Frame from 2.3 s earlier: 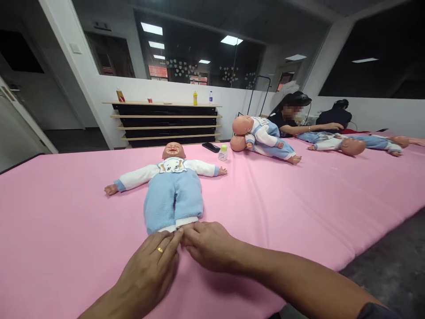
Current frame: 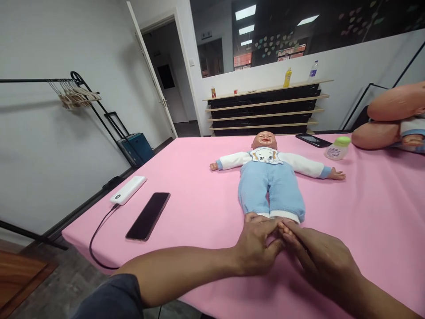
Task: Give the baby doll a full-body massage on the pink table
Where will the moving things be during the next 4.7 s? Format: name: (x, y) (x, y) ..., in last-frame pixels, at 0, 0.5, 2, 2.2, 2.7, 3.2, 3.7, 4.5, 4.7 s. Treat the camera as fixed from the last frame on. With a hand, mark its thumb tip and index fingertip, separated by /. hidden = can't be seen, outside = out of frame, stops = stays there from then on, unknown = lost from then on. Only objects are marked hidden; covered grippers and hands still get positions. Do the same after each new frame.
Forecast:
baby doll in blue and white outfit: (267, 172) (268, 172) (273, 175) (274, 175) stops
left hand: (289, 243)/(290, 237) (288, 240)/(291, 218) (283, 231)/(290, 226) (282, 234)/(288, 227) (283, 233)/(292, 228) (280, 234)/(288, 222) (272, 237)/(273, 218) (274, 237)/(284, 222) (269, 236)/(278, 218)
right hand: (292, 243)/(282, 229) (287, 233)/(282, 207) (291, 238)/(280, 224) (291, 239)/(279, 226) (286, 238)/(282, 229) (288, 241)/(285, 233) (306, 253)/(300, 250) (292, 247)/(283, 232) (284, 241)/(276, 218)

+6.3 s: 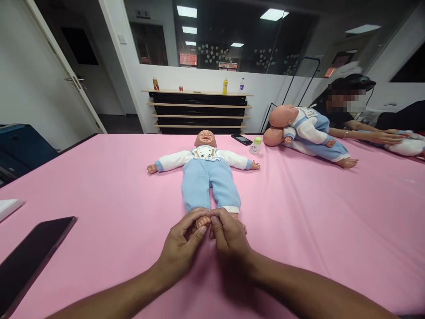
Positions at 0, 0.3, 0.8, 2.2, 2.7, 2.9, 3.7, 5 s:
left hand: (206, 226)/(211, 213) (206, 228)/(210, 209) (207, 228)/(203, 201) (205, 234)/(205, 203) (205, 234)/(207, 205) (206, 232)/(206, 206) (204, 233)/(206, 205) (201, 236)/(207, 209)
right hand: (212, 220)/(206, 220) (206, 224)/(206, 219) (207, 224)/(204, 227) (202, 227)/(205, 228) (202, 228)/(206, 230) (207, 225)/(204, 231) (206, 227)/(202, 231) (206, 230)/(202, 235)

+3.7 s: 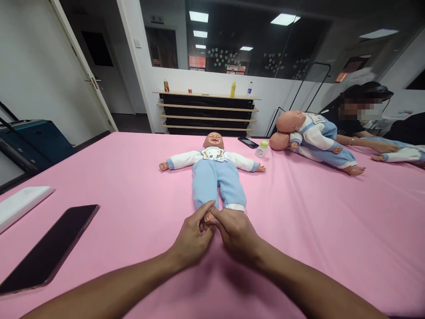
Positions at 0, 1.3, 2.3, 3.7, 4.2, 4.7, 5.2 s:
left hand: (213, 226)/(214, 201) (210, 229)/(215, 205) (208, 232)/(219, 208) (214, 228)/(224, 218) (216, 229)/(226, 219) stops
right hand: (215, 220)/(211, 224) (215, 223)/(210, 227) (211, 227)/(213, 227) (241, 232)/(239, 222) (229, 235)/(229, 226) (228, 229)/(230, 232) (224, 234)/(225, 226)

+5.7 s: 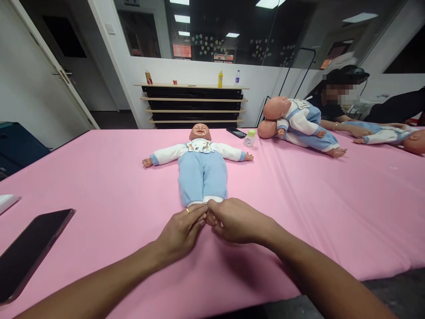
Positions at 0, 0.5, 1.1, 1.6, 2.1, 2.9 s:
right hand: (215, 224)/(214, 217) (215, 228)/(215, 214) (210, 232)/(213, 214) (213, 231)/(214, 214) (211, 234)/(213, 214) (211, 224)/(214, 214)

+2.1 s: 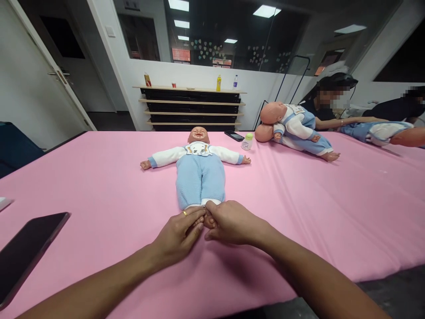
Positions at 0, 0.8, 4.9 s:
baby doll in blue and white outfit: (200, 165) (199, 164) (312, 187)
left hand: (200, 223)/(212, 215) (201, 223)/(211, 217) (323, 248)/(316, 236)
right hand: (209, 235)/(211, 216) (209, 226)/(212, 215) (313, 158)/(323, 164)

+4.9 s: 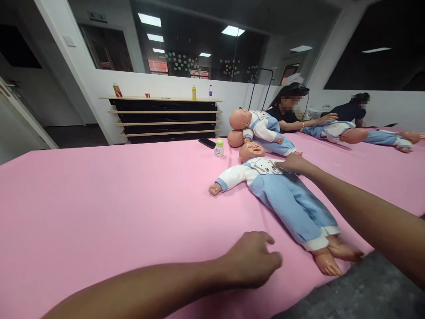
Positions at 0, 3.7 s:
left hand: (281, 258)/(278, 243) (179, 250)/(183, 256)
right hand: (275, 160)/(285, 165) (81, 178)/(85, 166)

